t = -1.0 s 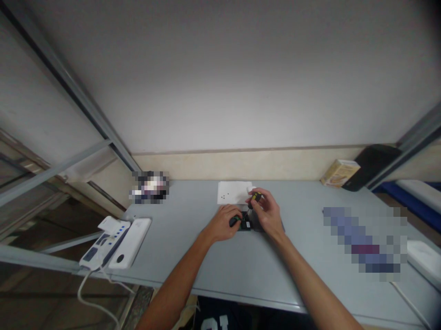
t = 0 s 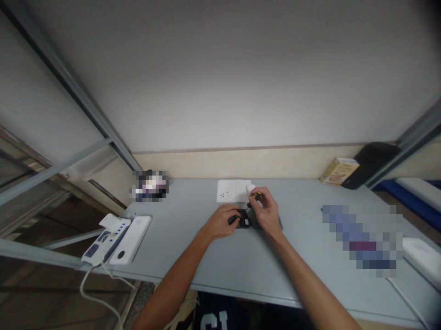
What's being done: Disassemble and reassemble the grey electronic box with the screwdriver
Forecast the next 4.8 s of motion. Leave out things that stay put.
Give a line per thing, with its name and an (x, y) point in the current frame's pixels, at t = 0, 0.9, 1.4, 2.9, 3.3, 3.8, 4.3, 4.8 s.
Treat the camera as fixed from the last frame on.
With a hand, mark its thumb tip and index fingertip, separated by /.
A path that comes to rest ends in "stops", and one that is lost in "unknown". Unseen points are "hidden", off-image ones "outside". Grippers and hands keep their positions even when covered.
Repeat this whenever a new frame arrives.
left hand: (238, 219)/(242, 219) (244, 228)/(241, 222) (246, 229)/(243, 219) (237, 221)/(243, 214) stops

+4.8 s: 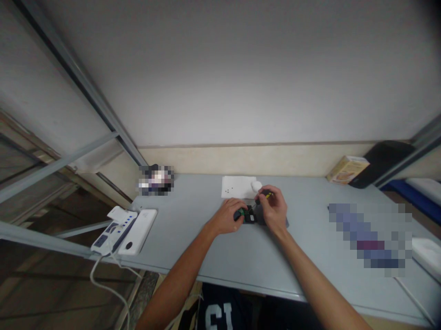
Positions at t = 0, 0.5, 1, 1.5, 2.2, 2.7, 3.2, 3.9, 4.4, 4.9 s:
right hand: (261, 194)/(263, 190) (261, 195)/(262, 190) (260, 195)/(263, 190) (267, 191)/(271, 186) (262, 193)/(264, 188) stops

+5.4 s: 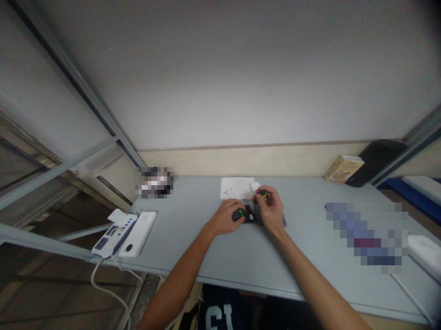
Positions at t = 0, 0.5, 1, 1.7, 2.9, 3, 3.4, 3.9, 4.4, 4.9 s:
black and yellow screwdriver: (258, 198) (263, 195) (271, 193) (250, 194) (234, 192) (235, 193) (240, 193) (243, 191) (243, 194) (240, 195)
left hand: (244, 218)/(246, 212) (243, 213)/(245, 211) (241, 192)/(242, 192) (231, 198)/(234, 200) (231, 209)/(236, 200) (231, 209)/(235, 202) (231, 208)/(235, 203) (232, 207)/(236, 205) (231, 206)/(235, 208) (231, 206)/(234, 208)
right hand: (257, 194)/(259, 191) (264, 190)/(268, 186) (275, 185)/(279, 181) (247, 190)/(252, 187) (233, 185)/(229, 185) (234, 185)/(231, 189) (247, 181)/(241, 183) (248, 186)/(241, 182) (244, 187)/(241, 184) (241, 188)/(237, 186)

